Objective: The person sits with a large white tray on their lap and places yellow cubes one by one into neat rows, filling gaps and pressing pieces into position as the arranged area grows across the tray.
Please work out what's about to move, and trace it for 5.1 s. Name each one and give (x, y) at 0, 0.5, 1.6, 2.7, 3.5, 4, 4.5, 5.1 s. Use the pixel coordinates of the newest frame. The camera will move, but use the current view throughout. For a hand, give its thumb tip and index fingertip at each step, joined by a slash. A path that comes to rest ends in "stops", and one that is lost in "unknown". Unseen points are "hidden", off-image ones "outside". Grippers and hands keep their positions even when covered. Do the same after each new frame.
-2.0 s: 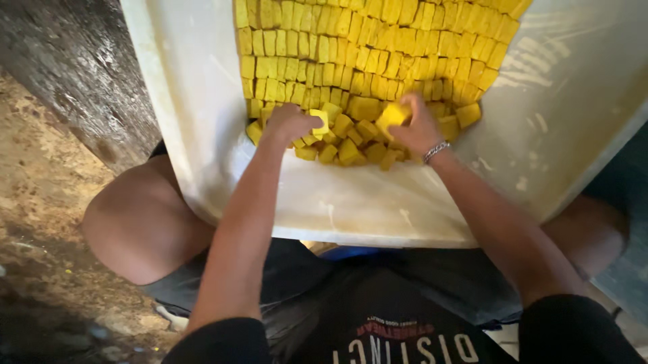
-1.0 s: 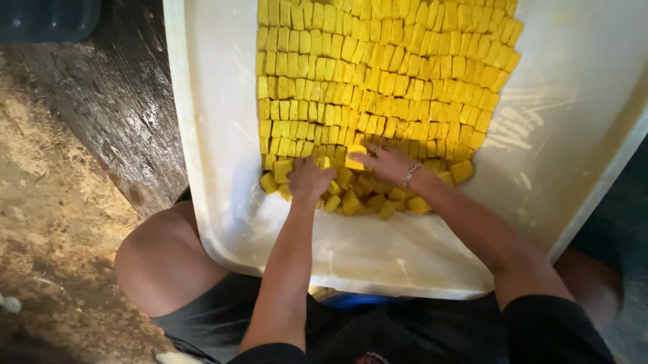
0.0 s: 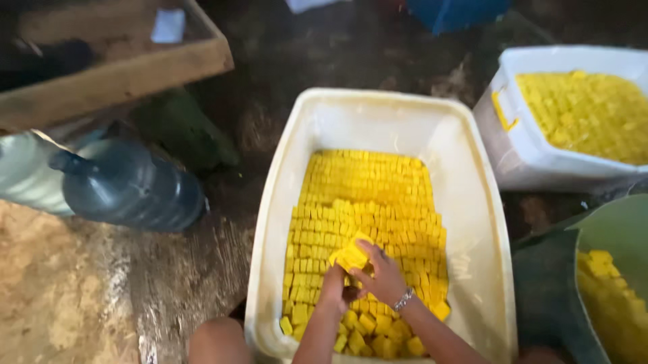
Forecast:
stack of yellow cubes: (353, 253) (370, 236) hidden hidden hidden hidden hidden hidden
handful of yellow cubes: (338, 261) (343, 257) (261, 242) (339, 279) (333, 269) (329, 262) (338, 277) (293, 235)
stack of yellow cubes: hidden hidden hidden (381, 270) (355, 277) (313, 197) hidden hidden
left hand: (342, 261)/(350, 258) (338, 257)/(340, 258) (253, 238)/(259, 235) (345, 277)/(342, 271) (331, 266)/(356, 270) (333, 259)/(335, 251) (342, 285)/(341, 269) (294, 235)/(293, 224)
right hand: (356, 270)/(364, 240) (365, 250)/(381, 218) (333, 229)/(320, 216) (377, 279)/(385, 259) (354, 298)/(353, 270) (311, 207)/(311, 192) (304, 215)/(305, 212) (329, 215)/(337, 217)

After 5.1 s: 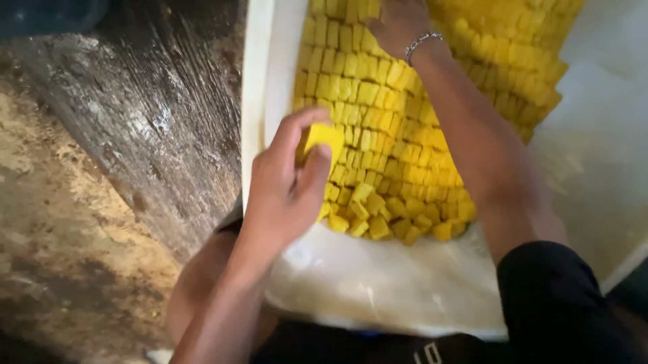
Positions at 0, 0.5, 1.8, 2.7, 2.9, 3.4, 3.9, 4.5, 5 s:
stack of yellow cubes: hidden hidden hidden hidden hidden hidden hidden (481, 178) (468, 179)
handful of yellow cubes: hidden hidden (316, 206) (319, 207) (324, 201) (351, 211) (353, 188) (356, 154) (366, 190)
left hand: (323, 148)/(321, 113) (372, 162)/(364, 139) (314, 205)/(310, 193) (322, 213)/(318, 195) (326, 209)/(326, 191) (349, 219)/(349, 198) (363, 242)/(370, 223) (367, 164)/(353, 136) (371, 198)/(357, 178)
right hand: (368, 23)/(381, 24) (385, 184)/(393, 160) (405, 168)/(421, 154) (412, 178)/(413, 164) (409, 194)/(411, 177) (392, 224)/(390, 206) (394, 225)/(388, 208) (472, 190)/(475, 178) (466, 187)/(470, 167)

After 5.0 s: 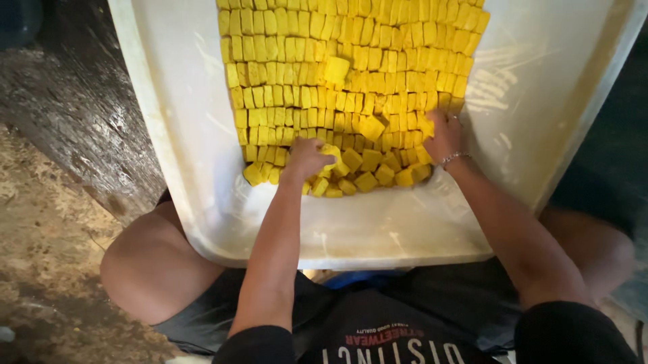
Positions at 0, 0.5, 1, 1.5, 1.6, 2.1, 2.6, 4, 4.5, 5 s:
stack of yellow cubes: (427, 126) (370, 128) (344, 70) (351, 53) (362, 54) (335, 86) (389, 62) outside outside hidden
handful of yellow cubes: (330, 156) (342, 153) (335, 136) (327, 113) (320, 102) hidden hidden hidden hidden hidden
left hand: (335, 161)/(321, 146) (349, 166)/(331, 137) (353, 165)/(339, 144) (334, 113)/(326, 98) (326, 99)/(324, 84) (283, 82)/(333, 70) (341, 78)/(352, 85) outside outside outside
right hand: (427, 135)/(427, 114) (371, 138)/(377, 121) (344, 90)/(345, 65) (341, 71)/(358, 27) (351, 74)/(375, 23) (326, 129)/(344, 73) (354, 91)/(407, 37) outside outside (434, 26)/(438, 36)

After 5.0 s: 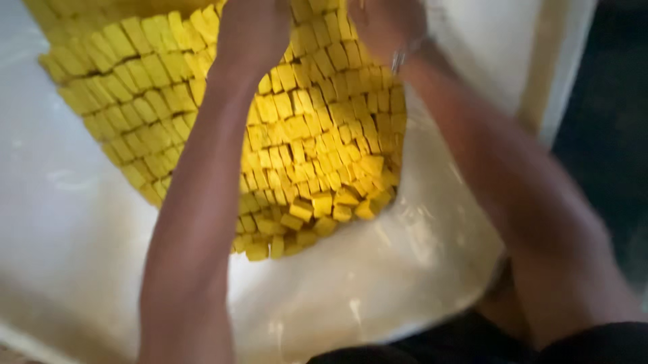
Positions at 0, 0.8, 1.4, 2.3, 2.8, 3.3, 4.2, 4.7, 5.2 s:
yellow cube: hidden hidden hidden hidden hidden hidden (249, 150) (141, 198) (141, 198)
left hand: (277, 11)/(273, 10) (61, 236)/outside (65, 231)/outside (57, 206)/outside (56, 236)/outside (54, 228)/outside (63, 216)/outside (64, 211)/outside (69, 206)/outside
right hand: (350, 27)/(360, 33) (344, 179)/(337, 171) (320, 124)/(311, 112) outside (379, 169)/(372, 152) (363, 179)/(372, 160) (336, 188)/(338, 158) (347, 193)/(344, 161) (295, 214)/(287, 187)

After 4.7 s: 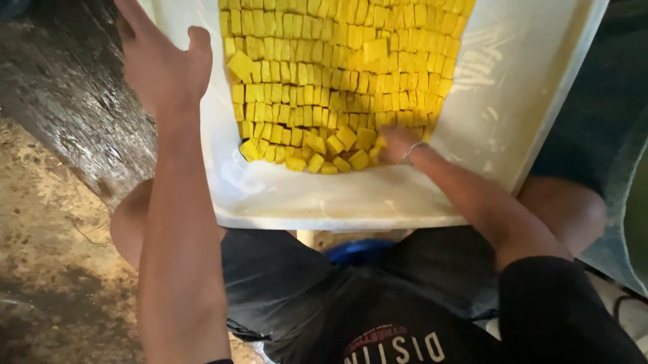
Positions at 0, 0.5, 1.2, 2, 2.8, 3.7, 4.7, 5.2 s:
yellow cube: hidden hidden (295, 46) (312, 44) stops
yellow cube: hidden hidden hidden hidden hidden (304, 103) (299, 83) (299, 83)
yellow cube: hidden hidden hidden (321, 137) (321, 137) (321, 137) (332, 113) (352, 86)
left hand: (193, 37)/outside (197, 37)/outside (202, 29)/(154, 18) (215, 24)/(180, 36) (208, 29)/(152, 11) (193, 39)/outside (203, 37)/outside (206, 21)/outside
right hand: (376, 154)/(380, 128) (330, 155)/(329, 131) (372, 141)/(363, 134) (333, 166)/(318, 157) (323, 161)/(316, 156) (353, 144)/(345, 132) (328, 124)/(323, 104) (343, 96)/(348, 67)

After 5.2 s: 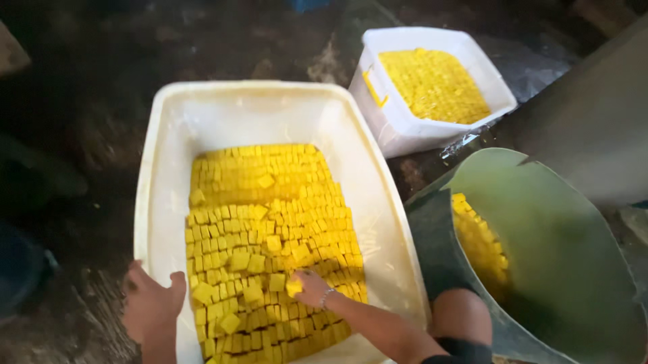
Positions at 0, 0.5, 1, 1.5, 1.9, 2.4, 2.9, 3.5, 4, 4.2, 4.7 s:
yellow cube: (301, 254) (301, 254) (301, 254) (301, 254) (301, 254) (301, 254) (301, 254) (298, 261) (277, 248) (278, 246) (267, 254)
yellow cube: (295, 287) (293, 275) (300, 303) (301, 289) (299, 295) (297, 297) (340, 258) hidden hidden hidden hidden
left hand: (178, 275)/(136, 264) (255, 275)/(261, 276) (276, 285)/(287, 280) (287, 291)/(282, 275) (279, 294)/(288, 277) (276, 297)/(286, 280) (163, 279)/(132, 266) (145, 279)/(124, 285) (148, 277)/(128, 283) (150, 272)/(131, 273) (154, 267)/(120, 269)
right hand: (289, 297)/(287, 274) (292, 290)/(294, 268) (300, 318)/(297, 297) (314, 312)/(312, 285) (304, 313)/(306, 284) (299, 312)/(302, 288) (334, 263)/(342, 250) (294, 267)/(304, 248) (273, 255)/(286, 236) (271, 257)/(283, 234) (269, 268)/(270, 246)

